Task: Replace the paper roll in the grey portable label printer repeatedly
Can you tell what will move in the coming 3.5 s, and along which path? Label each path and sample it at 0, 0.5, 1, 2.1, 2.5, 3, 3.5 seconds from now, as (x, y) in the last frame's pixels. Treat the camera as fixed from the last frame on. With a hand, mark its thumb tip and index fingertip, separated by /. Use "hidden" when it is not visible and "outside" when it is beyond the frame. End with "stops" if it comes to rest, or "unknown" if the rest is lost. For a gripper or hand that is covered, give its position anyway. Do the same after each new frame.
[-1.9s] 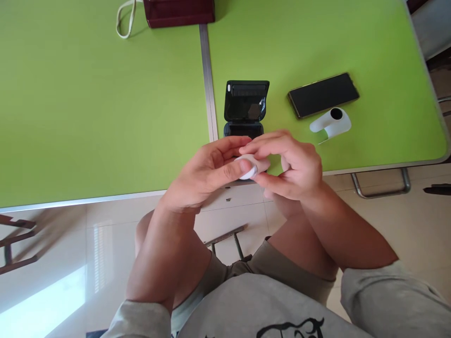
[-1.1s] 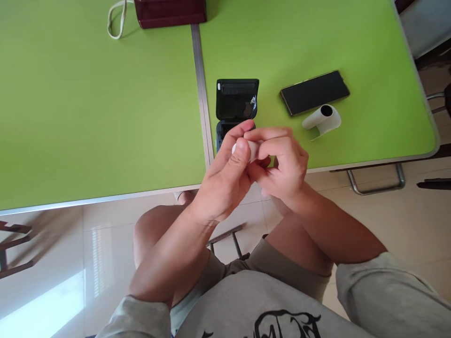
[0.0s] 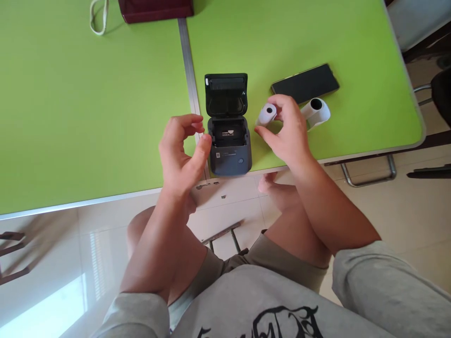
thin white paper roll with wide black core: (314, 110) (312, 110) (271, 107) (231, 124) (228, 128) (230, 123) (228, 133)
left hand: (210, 133)/(206, 124) (212, 130)/(208, 124) (197, 128)/(202, 126) (201, 123)/(205, 121) (205, 128)/(212, 123) (200, 125)/(214, 123) (200, 126)/(214, 125)
right hand: (259, 123)/(267, 103) (292, 114)/(314, 93) (259, 125)/(256, 95) (229, 134)/(232, 128) (229, 132)/(228, 132) (228, 129)/(229, 130) (233, 129)/(230, 135)

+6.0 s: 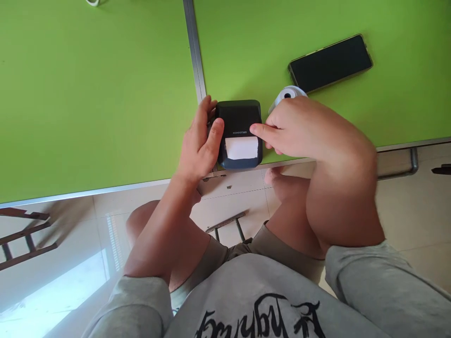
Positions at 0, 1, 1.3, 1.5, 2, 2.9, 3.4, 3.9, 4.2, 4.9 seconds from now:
thick white paper roll with small core: (286, 98) (286, 98) (286, 98) (286, 98) (286, 98) (286, 98) (286, 98) (286, 98) (286, 99) (273, 111)
thin white paper roll with wide black core: (242, 147) (242, 147) (242, 147) (242, 147) (240, 131) (384, 50) (333, 95) stops
left hand: (221, 128)/(220, 102) (244, 171)/(216, 121) (247, 169)/(214, 123) (247, 169)/(214, 123) (246, 169)/(215, 124) (247, 173)/(214, 122) (247, 171)/(214, 120) (248, 170)/(214, 121) (248, 175)/(214, 122) (249, 174)/(214, 122)
right hand: (249, 128)/(272, 148) (263, 137)/(248, 119) (258, 131)/(248, 111) (254, 131)/(247, 114) (244, 112)/(239, 119) (363, 59)/(356, 33) (313, 104)/(325, 95) (289, 112)/(294, 75) (271, 110)/(287, 75) (265, 118)/(265, 104)

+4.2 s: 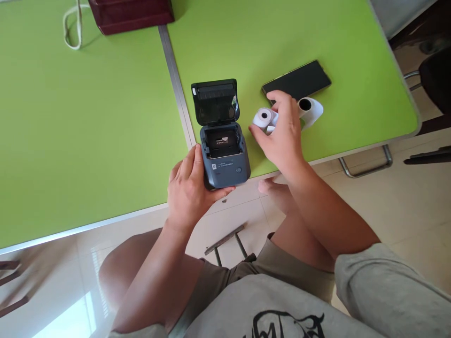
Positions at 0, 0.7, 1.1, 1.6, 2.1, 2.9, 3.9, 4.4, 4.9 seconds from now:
thick white paper roll with small core: (264, 119) (255, 130) (252, 118) (226, 131) (221, 145) (229, 152) (231, 164) stops
left hand: (239, 192)/(200, 144) (240, 191)/(201, 144) (240, 190)/(201, 145) (237, 185)/(203, 146) (239, 185)/(202, 145) (236, 186)/(227, 162) (241, 187)/(204, 143) (237, 185)/(204, 147) (236, 183)/(207, 148)
right hand: (253, 127)/(262, 98) (248, 136)/(246, 124) (245, 132)/(251, 109) (226, 137)/(221, 130) (224, 144)/(227, 149) unknown

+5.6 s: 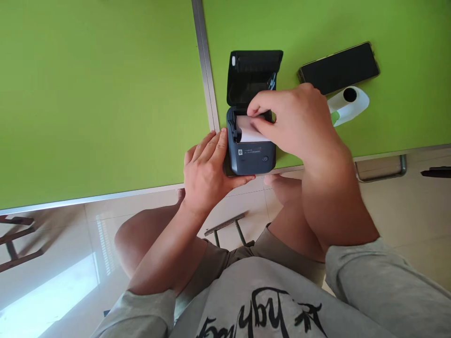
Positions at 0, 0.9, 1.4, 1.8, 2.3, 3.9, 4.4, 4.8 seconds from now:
thick white paper roll with small core: (252, 128) (289, 108) (261, 148) (242, 167) (260, 141) (252, 146) (240, 193) (241, 157)
left hand: (257, 173)/(227, 129) (254, 171)/(224, 116) (275, 181)/(275, 139) (267, 182)/(243, 132) (259, 190)/(235, 124) (229, 166)/(199, 116) (230, 207)/(248, 146) (256, 174)/(244, 155)
right hand: (253, 117)/(252, 120) (287, 122)/(280, 90) (260, 167)/(248, 143) (255, 174)/(243, 121) (241, 163)/(245, 133) (250, 182)/(249, 129) (250, 221)/(249, 198) (254, 182)/(241, 155)

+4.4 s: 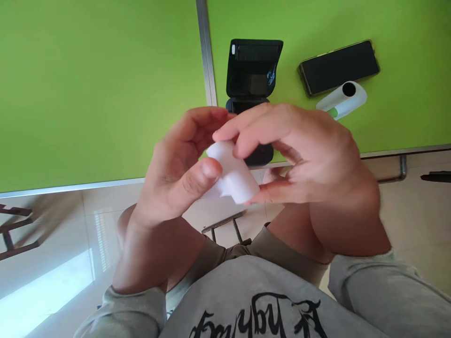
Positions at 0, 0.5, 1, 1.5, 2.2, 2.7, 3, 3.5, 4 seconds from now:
thick white paper roll with small core: (232, 172) (235, 140) (238, 126) (312, 67) (295, 91) stops
thin white paper roll with wide black core: (342, 97) (342, 97) (342, 97) (340, 97) (340, 97) (351, 54) (251, 97) (241, 125) (250, 108)
left hand: (217, 174)/(242, 126) (248, 154)/(238, 138) (242, 143)/(232, 124) (220, 122)/(206, 102) (229, 136)/(224, 127) unknown
right hand: (240, 200)/(238, 172) (247, 166)/(234, 137) (242, 137)/(244, 122) (292, 88)/(313, 58) (318, 107)/(351, 72) (317, 87)/(333, 46) (256, 108)/(238, 100) (250, 126)/(250, 123) (257, 114)/(260, 115)

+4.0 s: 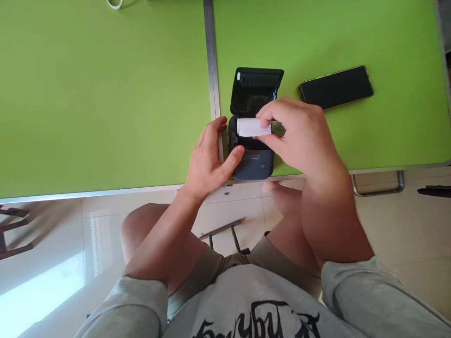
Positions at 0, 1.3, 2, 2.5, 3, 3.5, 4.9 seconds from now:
thin white paper roll with wide black core: (254, 127) (254, 154) (254, 158) (254, 158) (254, 158) (254, 158) (299, 104)
left hand: (242, 150)/(231, 120) (249, 163)/(231, 118) (250, 159)/(248, 128) (253, 187)/(229, 133) (251, 186)/(234, 136) (252, 183)/(229, 137) (252, 184)/(230, 139)
right hand: (259, 131)/(262, 134) (278, 96)/(290, 74) (258, 141)/(280, 158) (259, 141)/(277, 160) (258, 180)/(261, 173) (267, 150)/(275, 146) (304, 110)/(298, 71)

